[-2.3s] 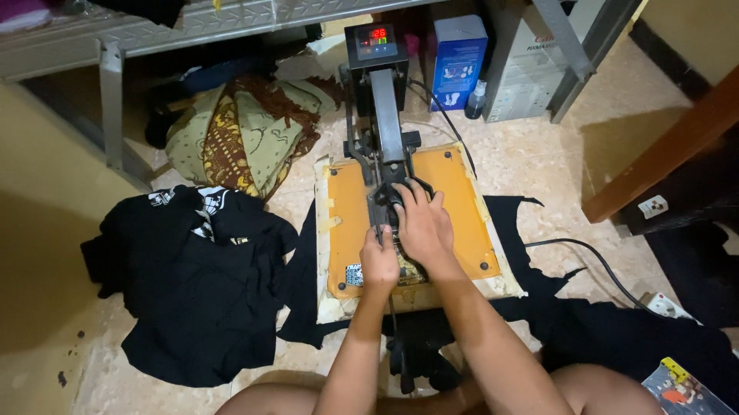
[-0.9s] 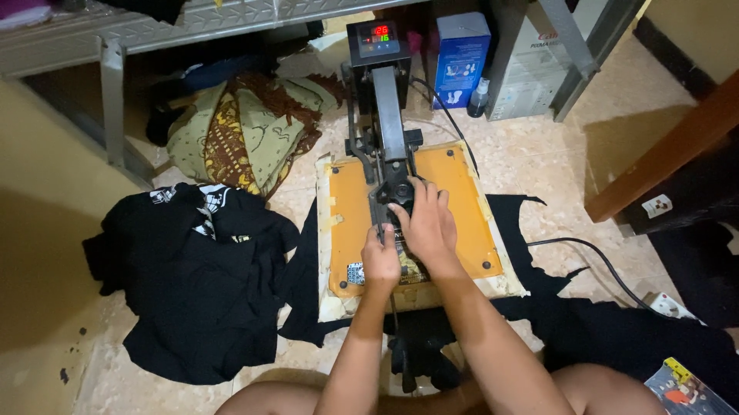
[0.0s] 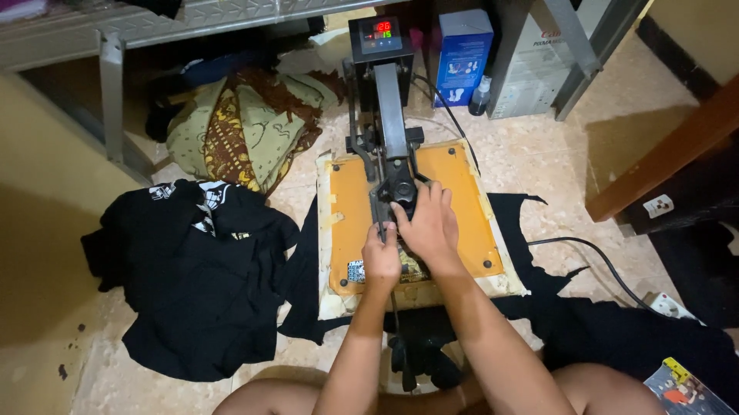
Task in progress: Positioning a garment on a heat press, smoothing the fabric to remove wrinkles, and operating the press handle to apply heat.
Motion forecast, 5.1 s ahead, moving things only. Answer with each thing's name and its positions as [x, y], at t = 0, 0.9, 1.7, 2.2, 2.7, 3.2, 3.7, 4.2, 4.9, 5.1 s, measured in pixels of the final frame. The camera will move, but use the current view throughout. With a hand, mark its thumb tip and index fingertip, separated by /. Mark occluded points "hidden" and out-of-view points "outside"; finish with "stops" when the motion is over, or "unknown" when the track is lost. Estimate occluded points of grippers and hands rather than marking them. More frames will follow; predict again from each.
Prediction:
left hand: [387, 224]/[384, 224] [385, 218]/[384, 224] [407, 199]/[392, 178] [408, 203]/[390, 195] [399, 202]/[386, 188] [397, 201]/[386, 186] [390, 199]/[386, 185] [394, 197]/[388, 184] [385, 197]/[389, 184] [386, 197]/[389, 186]
right hand: [393, 207]/[417, 186] [401, 229]/[426, 180] [404, 324]/[409, 313] [402, 374]/[405, 316] [406, 376]/[408, 320] [404, 374]/[411, 322] [391, 343]/[414, 322] [430, 233]/[424, 214] [397, 207]/[407, 181] [399, 205]/[406, 181]

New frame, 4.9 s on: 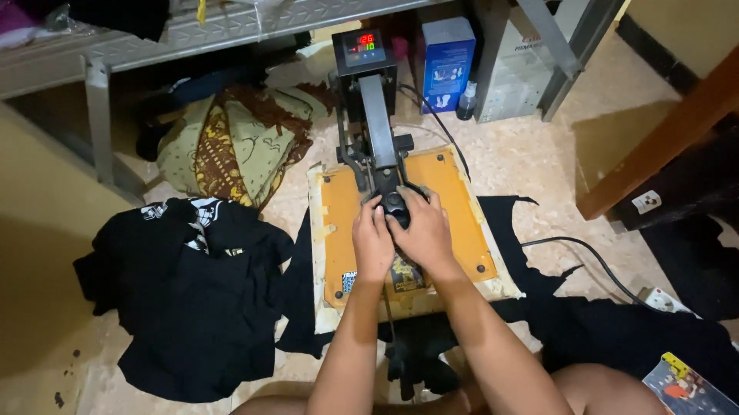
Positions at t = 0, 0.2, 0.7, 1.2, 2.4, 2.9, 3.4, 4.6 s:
left hand: [377, 209]/[380, 196] [377, 209]/[379, 198] [379, 210]/[380, 203] [381, 210]/[381, 202] [379, 211]/[381, 205] [377, 210]/[378, 199] [389, 223]/[367, 201] [377, 228]/[378, 234]
right hand: [389, 219]/[397, 192] [390, 217]/[396, 192] [390, 212]/[400, 189] [389, 214]/[397, 191] [396, 212]/[391, 191] [387, 217]/[402, 199] [395, 209]/[404, 180] [406, 191]/[417, 193]

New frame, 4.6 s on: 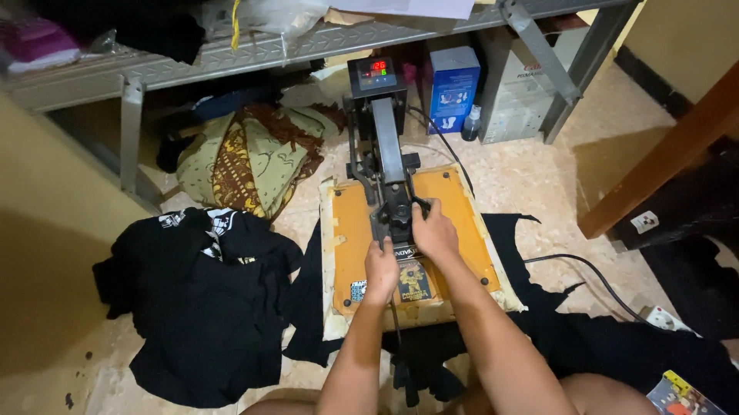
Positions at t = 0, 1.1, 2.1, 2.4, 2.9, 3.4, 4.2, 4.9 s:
left hand: [385, 238]/[386, 245] [395, 227]/[392, 247] [392, 205]/[387, 235] [393, 204]/[386, 237] [391, 210]/[377, 234] [391, 212]/[376, 235] [383, 210]/[381, 235] [373, 213]/[386, 230]
right hand: [413, 204]/[424, 207] [406, 204]/[423, 205] [400, 211]/[420, 203] [401, 213]/[423, 205] [407, 205]/[423, 206] [411, 199]/[427, 205] [401, 204]/[424, 195] [391, 222]/[409, 204]

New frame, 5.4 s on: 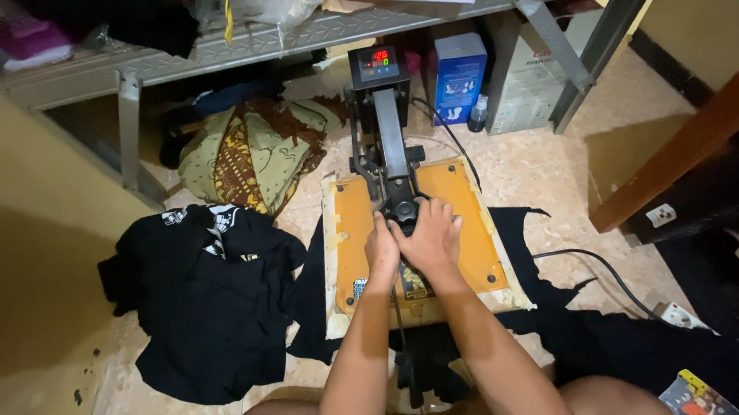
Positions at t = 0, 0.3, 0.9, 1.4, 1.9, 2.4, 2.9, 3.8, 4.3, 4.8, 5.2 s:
left hand: [379, 209]/[391, 226] [390, 206]/[385, 229] [395, 205]/[381, 228] [395, 209]/[380, 231] [394, 209]/[379, 230] [395, 207]/[381, 230] [390, 210]/[382, 230] [409, 303]/[388, 282] [412, 316]/[391, 284] [398, 297]/[408, 285] [392, 301]/[403, 315]
right hand: [389, 223]/[417, 203] [400, 221]/[414, 200] [415, 222]/[411, 199] [403, 219]/[411, 198] [403, 221]/[408, 204] [405, 220]/[406, 207] [425, 226]/[429, 192] [455, 320]/[449, 293] [448, 312]/[458, 288] [467, 300]/[448, 303] [465, 295]/[444, 299]

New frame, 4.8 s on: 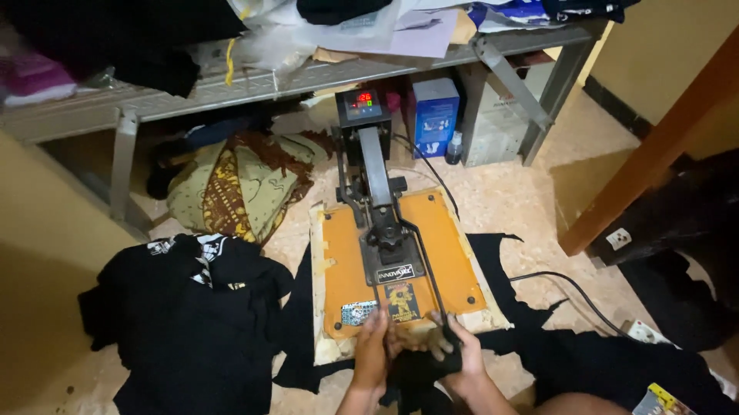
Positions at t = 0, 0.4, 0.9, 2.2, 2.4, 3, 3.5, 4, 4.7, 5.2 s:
left hand: [383, 312]/[393, 300] [377, 316]/[388, 330] [374, 318]/[386, 330] [373, 312]/[387, 333] [374, 312]/[387, 334] [376, 312]/[391, 333] [375, 312]/[390, 332] [375, 312]/[390, 334] [371, 311]/[388, 333] [367, 297]/[385, 323]
right hand: [448, 313]/[430, 317] [446, 308]/[426, 313] [449, 306]/[442, 320] [450, 307]/[450, 327] [450, 306]/[451, 329] [455, 309]/[454, 330] [454, 309]/[456, 330] [457, 308]/[459, 330] [459, 306]/[462, 329] [460, 291]/[461, 316]

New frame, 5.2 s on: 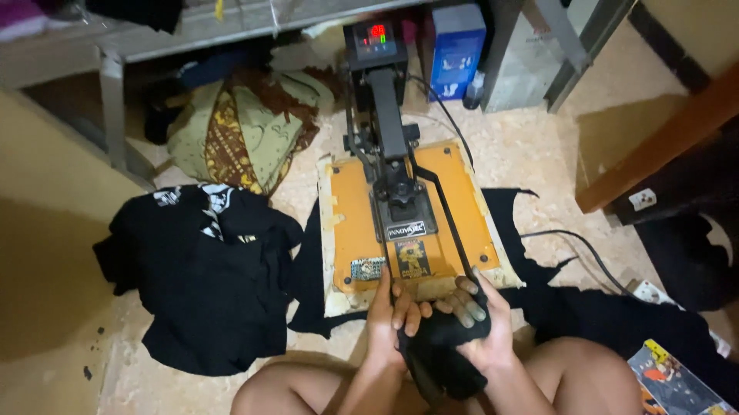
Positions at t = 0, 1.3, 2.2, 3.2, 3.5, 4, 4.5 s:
orange heat press with black lever handle: [403, 213] [411, 230] [404, 108] [402, 99] [414, 127] [409, 153] [409, 153]
left hand: [380, 270]/[397, 297] [368, 161]/[367, 167] outside outside outside [412, 44]/outside [388, 298]/[385, 259]
right hand: [474, 269]/[474, 295] [494, 142]/[474, 154] outside outside outside outside unknown

